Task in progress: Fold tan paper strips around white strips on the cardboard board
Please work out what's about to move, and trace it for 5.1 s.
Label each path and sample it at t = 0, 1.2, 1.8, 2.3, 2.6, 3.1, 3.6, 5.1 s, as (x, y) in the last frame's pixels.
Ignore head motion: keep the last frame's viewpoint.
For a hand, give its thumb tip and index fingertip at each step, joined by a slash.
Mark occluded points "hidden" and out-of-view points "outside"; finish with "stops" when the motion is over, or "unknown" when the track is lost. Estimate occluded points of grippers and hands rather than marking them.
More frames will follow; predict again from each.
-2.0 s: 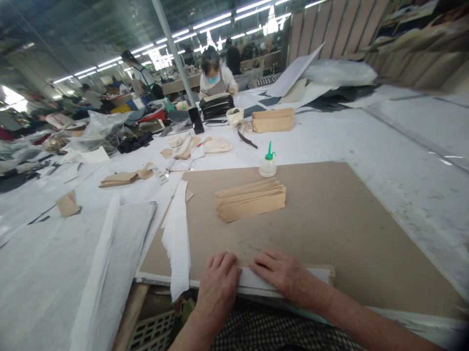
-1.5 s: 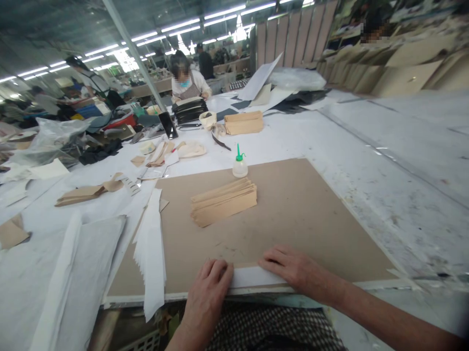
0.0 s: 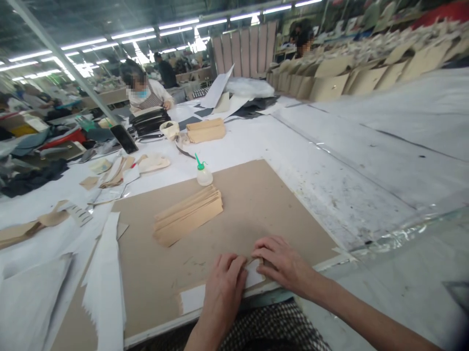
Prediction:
tan paper strip folded around white strip: (238, 283) (239, 284) (239, 286) (238, 290) (244, 296) (235, 323) (217, 345) (196, 292)
left hand: (241, 271)/(247, 264) (259, 265)/(265, 263) (260, 279)/(265, 263) (260, 288)/(261, 274) (259, 295)/(256, 296) (255, 326)/(259, 330) (251, 347)/(244, 321) (143, 301)/(146, 293)
right hand: (259, 267)/(254, 259) (276, 278)/(265, 270) (277, 274)/(270, 272) (282, 282)/(274, 274) (280, 296)/(275, 293) (277, 320)/(274, 330) (255, 330)/(263, 340) (240, 278)/(247, 281)

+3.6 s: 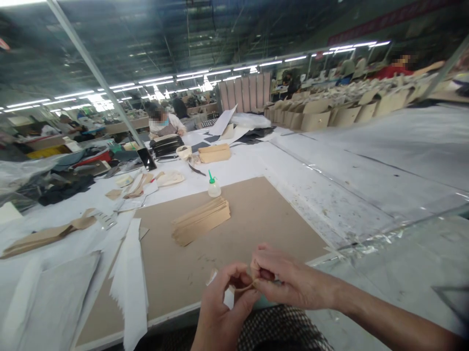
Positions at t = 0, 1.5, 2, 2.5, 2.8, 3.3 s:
tan paper strip folded around white strip: (234, 291) (209, 266) (239, 238) (232, 248) (236, 241) (207, 208)
left hand: (257, 289)/(252, 277) (172, 277)/(174, 272) unknown
right hand: (260, 281)/(265, 286) (247, 258)/(253, 262) (255, 239)/(250, 244) (262, 232)/(257, 244) (262, 230)/(265, 244) (230, 205)/(229, 212)

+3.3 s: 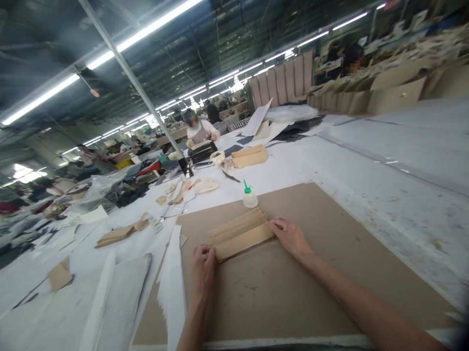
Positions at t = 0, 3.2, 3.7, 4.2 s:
tan paper strip folded around white strip: (243, 241) (233, 238) stops

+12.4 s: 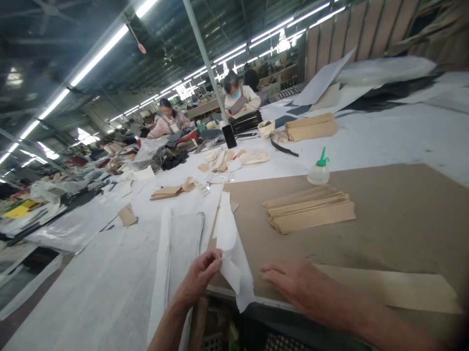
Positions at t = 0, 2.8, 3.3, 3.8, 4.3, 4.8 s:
flat tan paper strip: (381, 288) (381, 288) (381, 288) (374, 289) (369, 290) (365, 290)
white strip: (229, 263) outside outside outside outside outside
right hand: (274, 277)/(258, 280) outside outside unknown

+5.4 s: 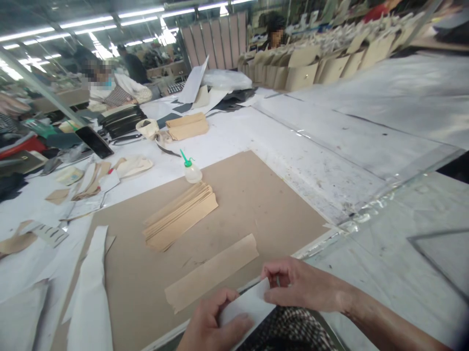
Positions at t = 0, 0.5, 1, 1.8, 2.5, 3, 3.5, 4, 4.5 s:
white strip: (245, 309) (217, 272) (217, 269) (215, 267) (219, 266) (214, 270) (217, 268) (215, 270) (212, 273)
left hand: (250, 316)/(239, 318) (200, 283)/(192, 276) (203, 274)/(196, 270) (177, 287)/(173, 279) (175, 293)/(174, 279) (175, 294)/(174, 281) (182, 308)/(194, 290) (182, 309)/(196, 291) (213, 291)/(220, 278)
right hand: (266, 297)/(269, 294) (253, 252)/(260, 251) (254, 250)/(258, 250) (248, 247)/(258, 248) (247, 249)/(259, 249) (251, 246)/(245, 241) (253, 249)/(246, 254) (269, 247)/(256, 248) (250, 274)/(232, 264)

